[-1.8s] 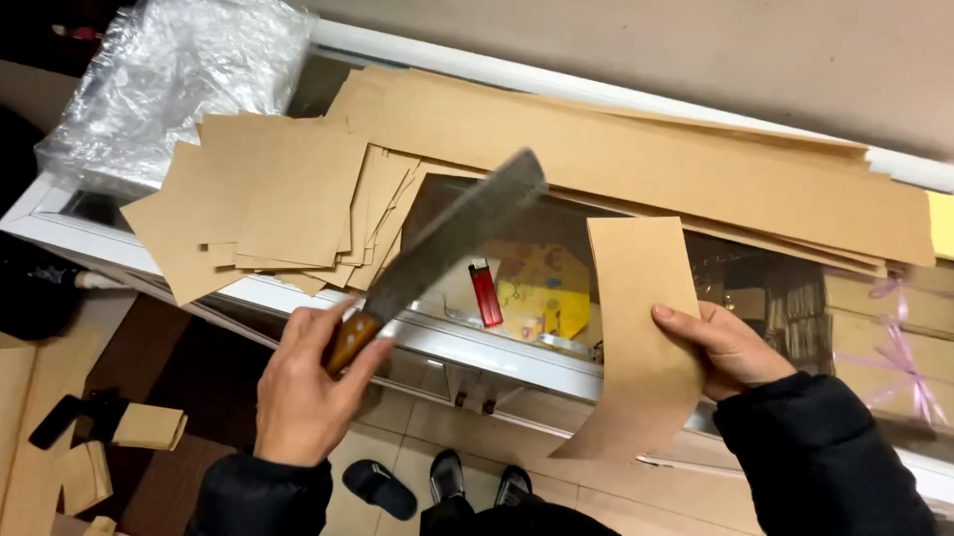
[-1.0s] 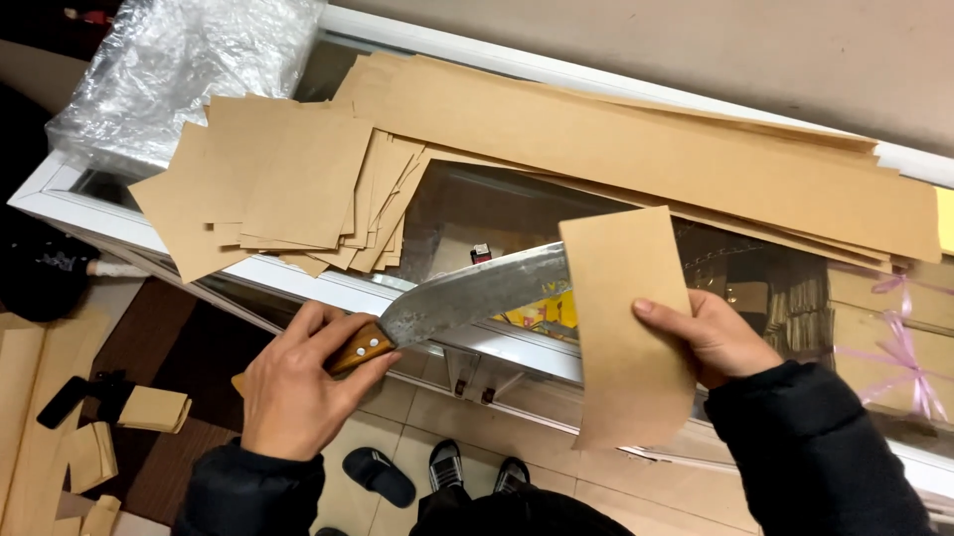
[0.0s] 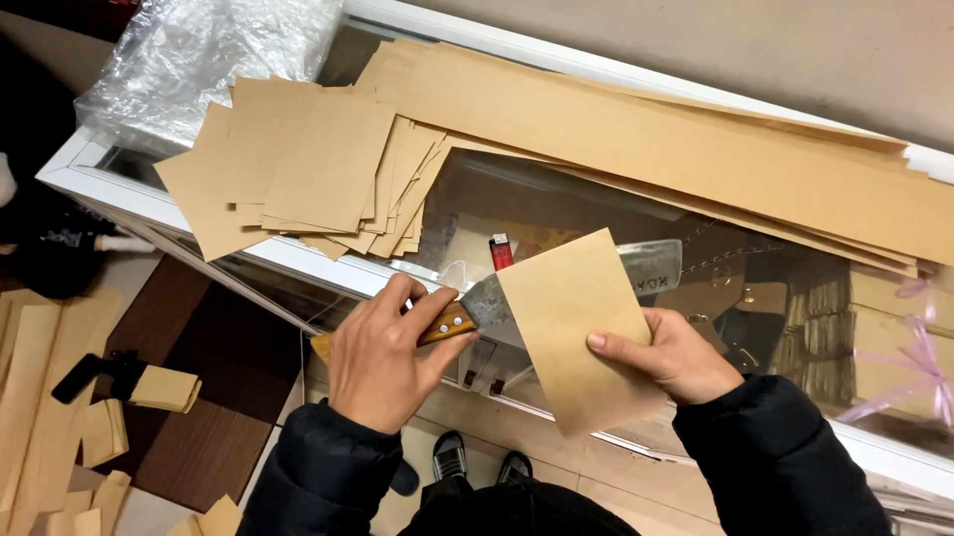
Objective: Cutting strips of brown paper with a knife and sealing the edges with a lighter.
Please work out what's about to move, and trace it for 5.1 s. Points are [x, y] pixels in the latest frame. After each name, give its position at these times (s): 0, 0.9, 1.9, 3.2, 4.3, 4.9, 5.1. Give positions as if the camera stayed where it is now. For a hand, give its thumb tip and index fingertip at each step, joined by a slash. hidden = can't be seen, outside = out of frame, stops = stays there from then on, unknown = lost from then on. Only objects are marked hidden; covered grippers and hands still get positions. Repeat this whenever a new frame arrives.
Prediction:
large knife with wooden handle: [489, 302] [464, 324] [391, 350] [454, 330] [428, 214] [439, 207] [439, 207]
brown paper strip: [581, 328] [558, 347] [571, 339] [547, 354] [803, 330] [694, 276] [680, 269]
left hand: [469, 340]/[453, 298] [446, 358]/[424, 316] [365, 395]/[339, 343] [439, 362]/[417, 309] [412, 259]/[399, 218] [606, 270]/[587, 245] [621, 282]/[609, 282]
right hand: [578, 343]/[593, 348] [569, 355]/[561, 362] [586, 354]/[576, 357] [566, 370]/[555, 373] [845, 330]/[825, 294] [673, 269]/[691, 274] [670, 269]/[654, 266]

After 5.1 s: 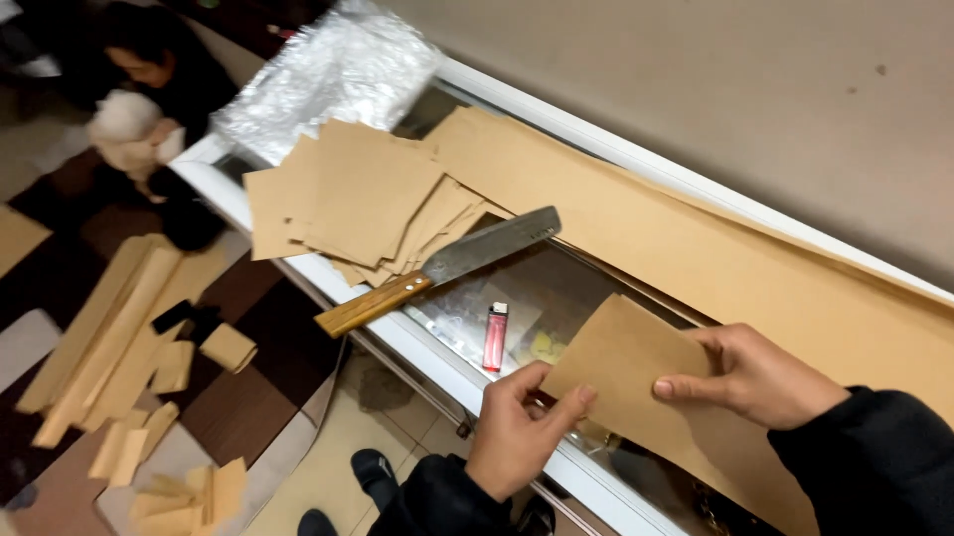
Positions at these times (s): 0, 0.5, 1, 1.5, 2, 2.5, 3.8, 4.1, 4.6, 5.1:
brown paper strip: [663, 395] [634, 394] [540, 305] [563, 311] [615, 362] [618, 366] [621, 376] [619, 377] [617, 369] [598, 353]
brown paper strip: hidden [684, 335] [731, 439] stops
left hand: [590, 389]/[585, 385] [520, 344]/[524, 321] [403, 267]/[412, 280] [423, 257]/[428, 252] [654, 422]/[680, 386] [680, 450]/[677, 384] [562, 365]/[576, 324] [561, 366]/[573, 324] [568, 372]/[570, 326] [567, 355]/[566, 307]
right hand: [655, 391]/[646, 382] [694, 366]/[750, 373] [663, 373]/[671, 374] [704, 371]/[708, 398] [689, 391]/[692, 414] [680, 392]/[697, 414] [687, 399]/[705, 420] [689, 398]/[706, 419] [722, 377]/[721, 389] [582, 347]/[591, 297]

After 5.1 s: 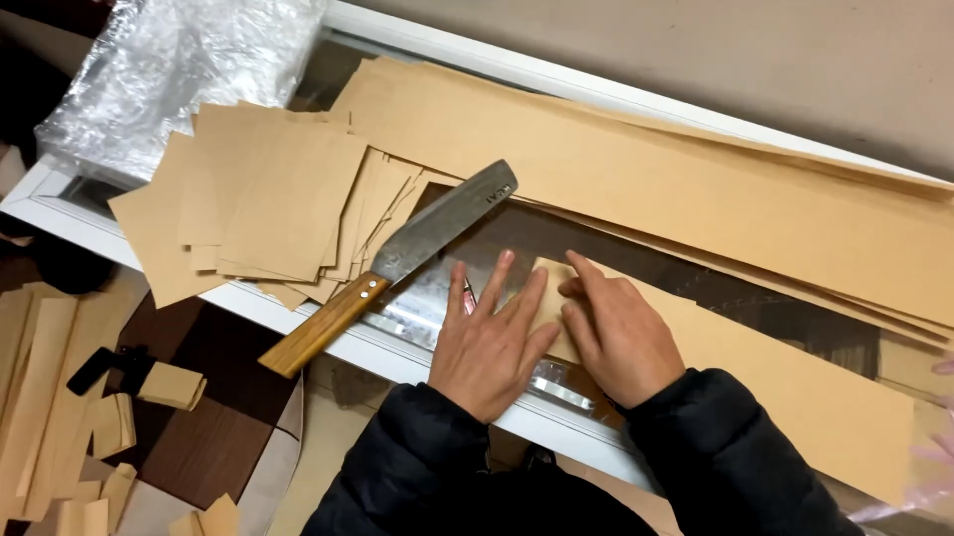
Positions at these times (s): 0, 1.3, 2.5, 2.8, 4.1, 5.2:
red lighter: [467, 299] [488, 301] [527, 280] [541, 245] [504, 312] [472, 336]
left hand: [560, 329]/[544, 274] [489, 321]/[472, 265] [528, 296]/[540, 268] [537, 263]/[545, 236] [514, 329]/[521, 299] [474, 353]/[486, 301]
right hand: [570, 313]/[567, 255] [549, 329]/[552, 274] [548, 336]/[539, 307] [560, 337]/[538, 308] [549, 340]/[542, 306] [540, 358]/[542, 304]

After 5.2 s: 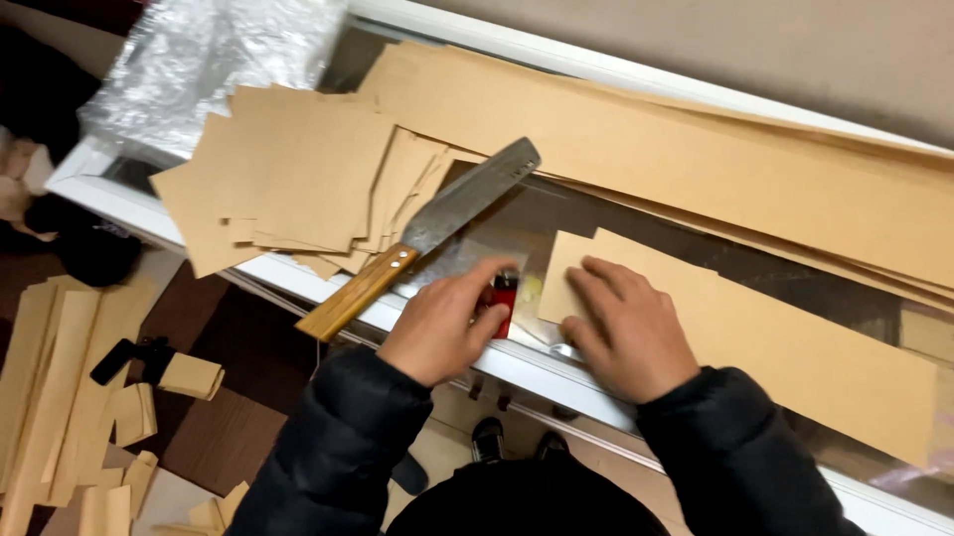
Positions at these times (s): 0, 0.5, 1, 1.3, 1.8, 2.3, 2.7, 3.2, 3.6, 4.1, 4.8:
large knife with wooden handle: [423, 235] [423, 235] [423, 235] [423, 235] [423, 235] [423, 235] [423, 235] [423, 235] [422, 235] [396, 276] [409, 300]
brown paper strip: [611, 295] [616, 286] [608, 284] [620, 278] [638, 296] [428, 364] [420, 349] [573, 303] [621, 307] [639, 280] [623, 289]
left hand: [504, 316]/[515, 267] [524, 355]/[524, 305] [536, 426]/[521, 370] [543, 448]/[529, 390] [533, 421]/[521, 355] [371, 340]/[382, 327] [340, 315]/[347, 332] [385, 286]/[363, 248] [413, 266]/[402, 220] [383, 324]/[356, 296] [391, 343]/[362, 309]
right hand: [567, 324]/[568, 274] [620, 325]/[653, 256] [617, 324]/[646, 248] [619, 313]/[648, 230] [675, 299]/[683, 286] [496, 374]/[491, 347] [451, 373]/[451, 369] [576, 320]/[565, 310] [629, 324]/[603, 318] [646, 295]/[635, 297] [631, 308]/[615, 297]

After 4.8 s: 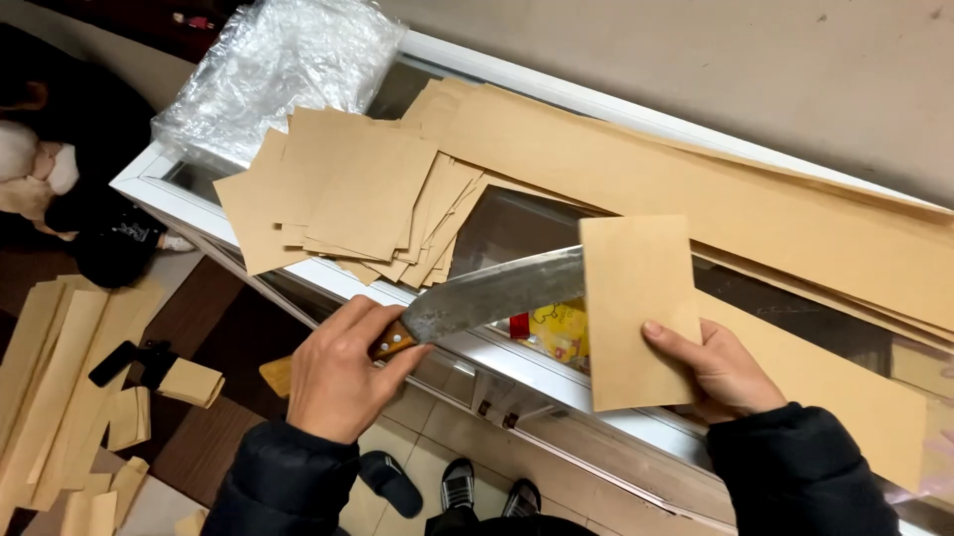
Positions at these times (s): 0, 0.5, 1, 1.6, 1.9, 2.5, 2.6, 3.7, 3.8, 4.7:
large knife with wooden handle: [447, 310] [489, 313] [493, 319] [447, 334] [484, 326] [451, 333] [447, 336] [477, 338] [491, 341] [484, 251]
brown paper strip: [641, 313] [581, 341] [591, 343] [621, 339] [574, 351] [624, 355] [624, 356] [606, 379] [596, 380] [616, 350]
left hand: [428, 349]/[403, 316] [478, 347]/[461, 312] [472, 352]/[457, 315] [429, 367]/[406, 328] [479, 355]/[459, 314] [430, 370]/[409, 323] [428, 371]/[405, 326] [460, 368]/[444, 326] [475, 370]/[466, 321] [472, 288]/[462, 243]
right hand: [648, 330]/[632, 320] [579, 360]/[592, 360] [586, 364]/[601, 365] [635, 360]/[621, 353] [592, 369]/[580, 359] [641, 374]/[625, 368] [640, 375]/[627, 370] [624, 397]/[611, 395] [619, 400]/[604, 394] [633, 377]/[617, 379]

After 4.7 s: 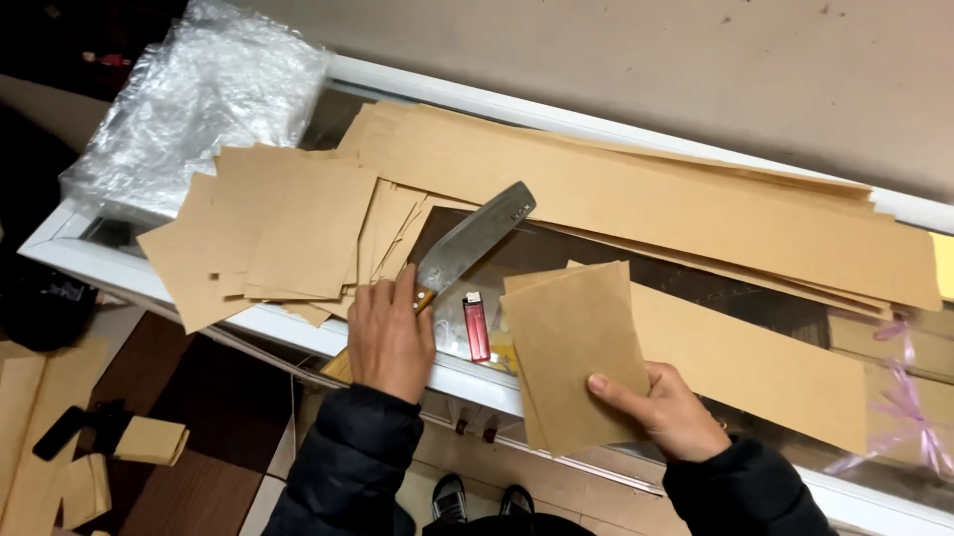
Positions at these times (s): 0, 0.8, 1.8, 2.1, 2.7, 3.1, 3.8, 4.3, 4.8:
brown paper strip: [575, 357] [304, 231] [270, 211] stops
brown paper strip: [723, 357] [723, 357] [701, 347] [693, 340] [697, 356] [648, 343] [509, 311] [592, 341] [589, 345]
left hand: [427, 313]/[411, 269] [265, 275]/[235, 241] [499, 337]/[482, 321] [573, 337]/[538, 323] [620, 319]/[576, 314] [578, 307]/[575, 295] [383, 280]/[401, 287] [649, 380]/[675, 328] [670, 400]/[651, 333]
right hand: [594, 383]/[580, 385] [478, 334]/[458, 319] [634, 354]/[650, 283] [629, 355]/[642, 284] [605, 350]/[629, 292] [600, 341]/[630, 271] [672, 333]/[677, 346] [660, 332]/[648, 328] [654, 336]/[652, 346]

